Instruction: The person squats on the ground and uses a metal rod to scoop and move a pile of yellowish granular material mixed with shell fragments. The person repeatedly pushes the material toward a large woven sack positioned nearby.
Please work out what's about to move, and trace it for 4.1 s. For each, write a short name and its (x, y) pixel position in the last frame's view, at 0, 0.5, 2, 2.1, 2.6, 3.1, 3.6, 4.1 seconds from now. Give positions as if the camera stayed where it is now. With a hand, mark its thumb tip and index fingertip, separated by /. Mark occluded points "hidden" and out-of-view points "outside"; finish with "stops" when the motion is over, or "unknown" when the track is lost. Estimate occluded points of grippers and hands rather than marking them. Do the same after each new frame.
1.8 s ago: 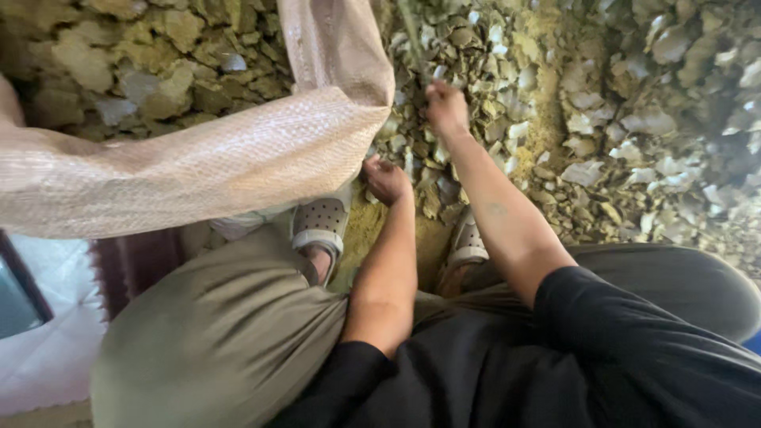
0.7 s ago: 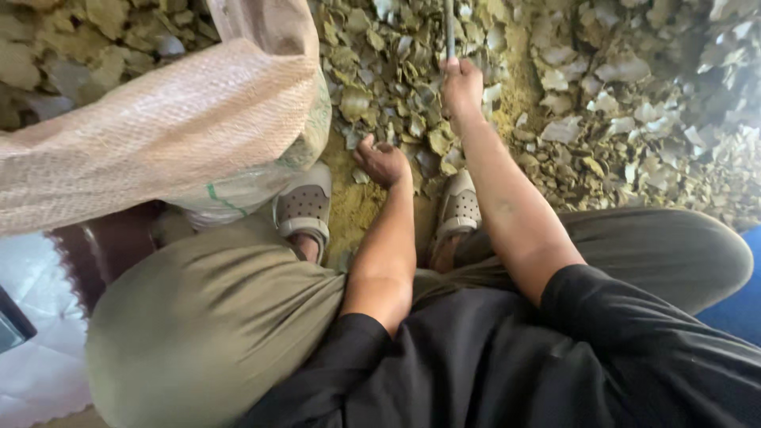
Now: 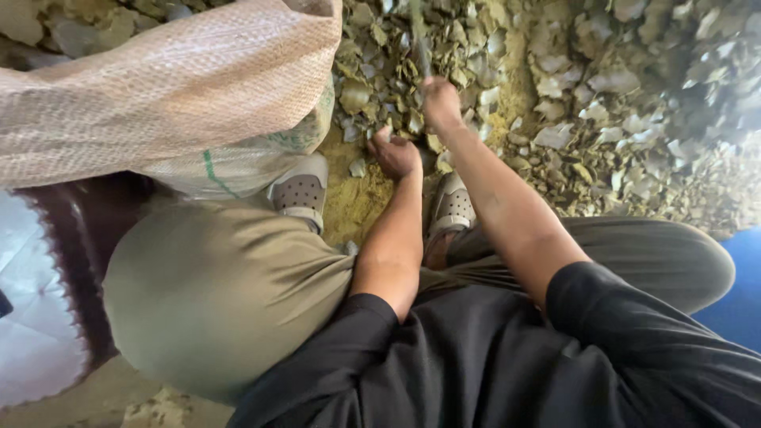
metal rod: (420, 36) (405, 43) (435, 51) (427, 48) (420, 33) (468, 43) (498, 49) hidden
pile of yellowish shell fragments: (416, 65) (427, 56) (413, 74) (412, 73) (407, 78) (414, 81) (417, 87) (416, 88)
right hand: (431, 79)/(424, 90) (421, 78)/(417, 92) (446, 78)/(445, 93) (436, 77)/(435, 96) (419, 34)/(419, 48) (468, 53)/(457, 70) (492, 45)/(481, 76) (518, 58)/(510, 77)

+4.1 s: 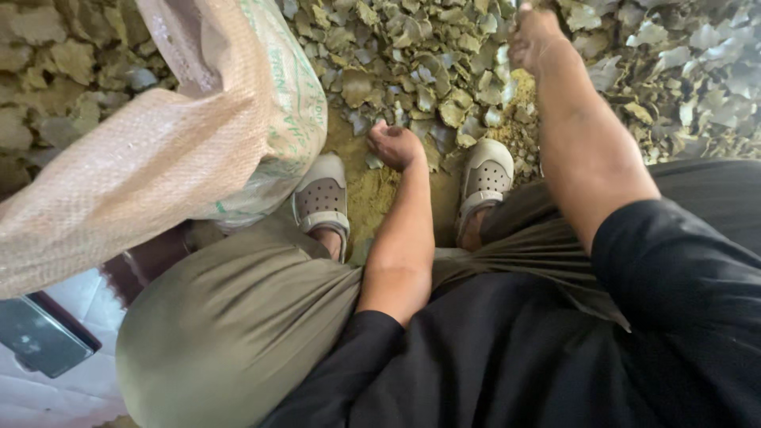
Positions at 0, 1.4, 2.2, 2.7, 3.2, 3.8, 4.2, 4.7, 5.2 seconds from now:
metal rod: hidden outside outside outside (457, 2) (448, 10) (467, 5) (485, 24) (464, 6)
pile of yellowish shell fragments: (416, 65) (426, 59) (423, 53) (429, 55) (415, 56) (412, 50) (416, 54) stops
left hand: (389, 127)/(384, 120) (386, 133)/(383, 127) (386, 130)/(382, 124) (396, 130)/(388, 125) (400, 128)/(391, 124) (404, 130)/(396, 127) (396, 104)/(387, 100) (405, 113)/(391, 101) (405, 124)/(392, 114)
right hand: (529, 3)/(522, 29) outside outside (511, 2)/(498, 30) (463, 24)/(454, 49) (464, 37)/(458, 65) (481, 21)/(469, 49) (484, 57)/(472, 89) (463, 22)/(454, 55)

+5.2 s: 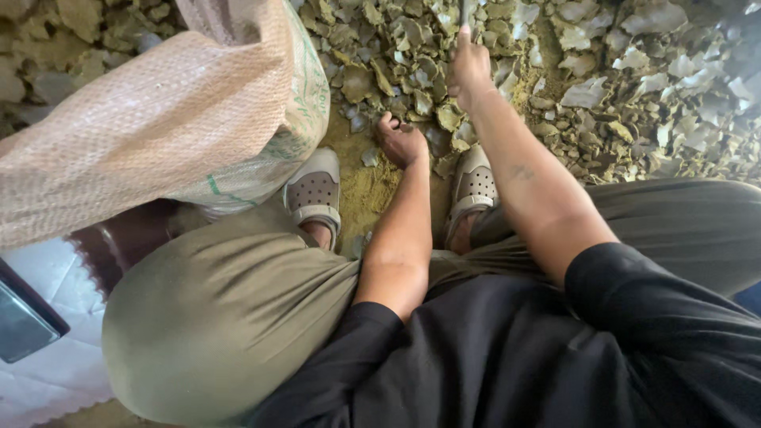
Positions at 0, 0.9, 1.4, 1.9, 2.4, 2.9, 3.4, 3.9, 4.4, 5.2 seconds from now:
metal rod: (464, 12) (416, 58) (433, 62) (445, 56) (434, 63) (444, 49) (416, 52) (435, 34) (453, 29) (474, 54)
left hand: (400, 125)/(388, 114) (393, 120)/(371, 116) (383, 105)/(364, 103) (397, 114)/(369, 116) (406, 107)/(375, 115) (397, 111)/(387, 119) (398, 109)/(387, 111) (400, 111)/(385, 110) (396, 110)/(380, 112) (399, 101)/(380, 109)
right hand: (462, 28)/(452, 59) (435, 103)/(443, 127) (452, 99)/(459, 124) (448, 90)/(447, 119) (453, 104)/(455, 128) (446, 78)/(443, 108) (433, 84)/(432, 112) (441, 53)/(440, 81) (456, 48)/(449, 73) (482, 77)/(483, 109)

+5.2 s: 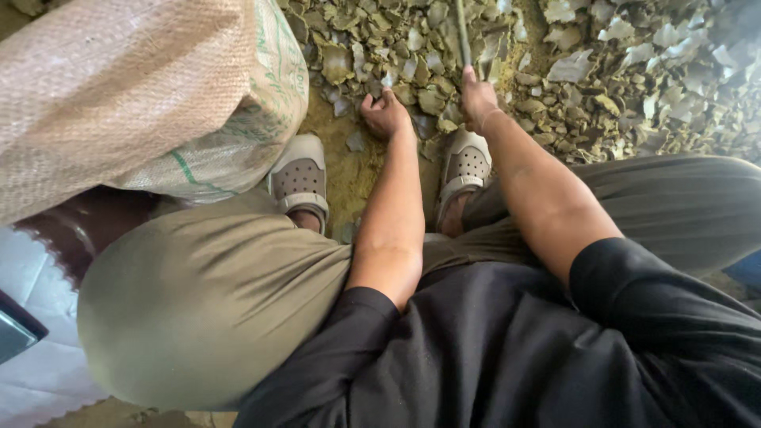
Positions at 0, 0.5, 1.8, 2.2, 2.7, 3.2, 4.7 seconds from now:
metal rod: (463, 33) (521, 25) (488, 38) (457, 46) (428, 53) (408, 67) (355, 61)
pile of yellowish shell fragments: (407, 50) (408, 55) (404, 54) (405, 46) (396, 61) (403, 73) (352, 84)
left hand: (387, 84)/(367, 94) (406, 96)/(378, 108) (428, 104)/(404, 112) (385, 81)/(386, 83) (356, 100)/(338, 101) (348, 86)/(328, 73) (284, 111)/(274, 117)
right hand: (471, 57)/(473, 92) (512, 45)/(496, 76) (482, 63)/(470, 93) (464, 91)/(456, 122) (440, 81)/(438, 108) (416, 105)/(421, 131) (368, 103)/(370, 119)

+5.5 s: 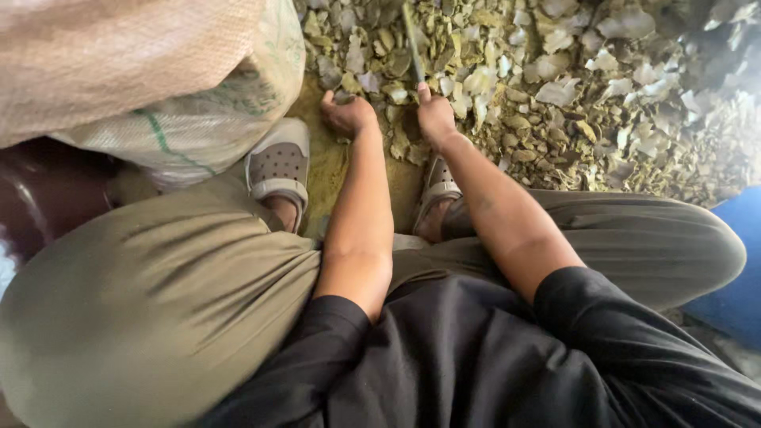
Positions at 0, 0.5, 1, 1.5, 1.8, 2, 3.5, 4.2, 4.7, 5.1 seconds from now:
metal rod: (414, 45) (453, 27) (424, 37) (412, 33) (394, 38) (383, 45) (339, 29) (378, 84) (348, 76) (365, 94)
pile of yellowish shell fragments: (410, 57) (381, 65) (385, 66) (380, 63) (379, 64) (381, 64) (408, 73) (399, 86) (393, 85) (390, 95)
left hand: (348, 94)/(329, 93) (322, 103)/(301, 101) (326, 103)/(306, 107) (323, 108)/(308, 110) (320, 94)/(311, 95) (330, 74)/(316, 70) (316, 99)/(298, 87) (329, 109)/(323, 106) (340, 127)/(340, 124) (335, 147)/(327, 144)
right hand: (426, 81)/(425, 109) (450, 54)/(442, 87) (432, 75)/(431, 102) (415, 64)/(410, 92) (398, 68)/(398, 100) (391, 80)/(392, 110) (346, 46)/(349, 73) (389, 112)/(391, 133) (376, 109)/(382, 131) (381, 130)/(388, 153)

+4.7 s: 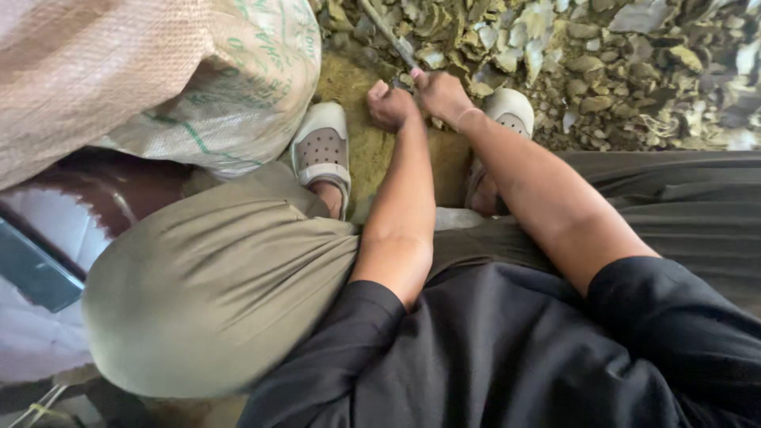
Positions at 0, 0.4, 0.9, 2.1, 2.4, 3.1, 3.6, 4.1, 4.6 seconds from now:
metal rod: (388, 33) (410, 50) (414, 46) (499, 35) (486, 39) (479, 39) (538, 56) (477, 25) (485, 40)
pile of yellowish shell fragments: (440, 33) (439, 46) (435, 33) (431, 34) (439, 36) (439, 37) (430, 36) (430, 32) (420, 39)
left hand: (389, 89)/(389, 86) (383, 113)/(375, 111) (388, 75)/(378, 74) (467, 97)/(447, 78) (471, 83)/(471, 64) (416, 51)/(413, 41) (456, 77)/(462, 61) (444, 80)/(442, 61) (454, 100)/(441, 90)
right hand: (422, 67)/(432, 90) (430, 90)/(441, 113) (446, 89)/(459, 111) (504, 68)/(494, 101) (495, 72)/(489, 104) (483, 71)/(485, 103) (516, 80)/(495, 101) (480, 53)/(471, 85) (478, 67)/(471, 88)

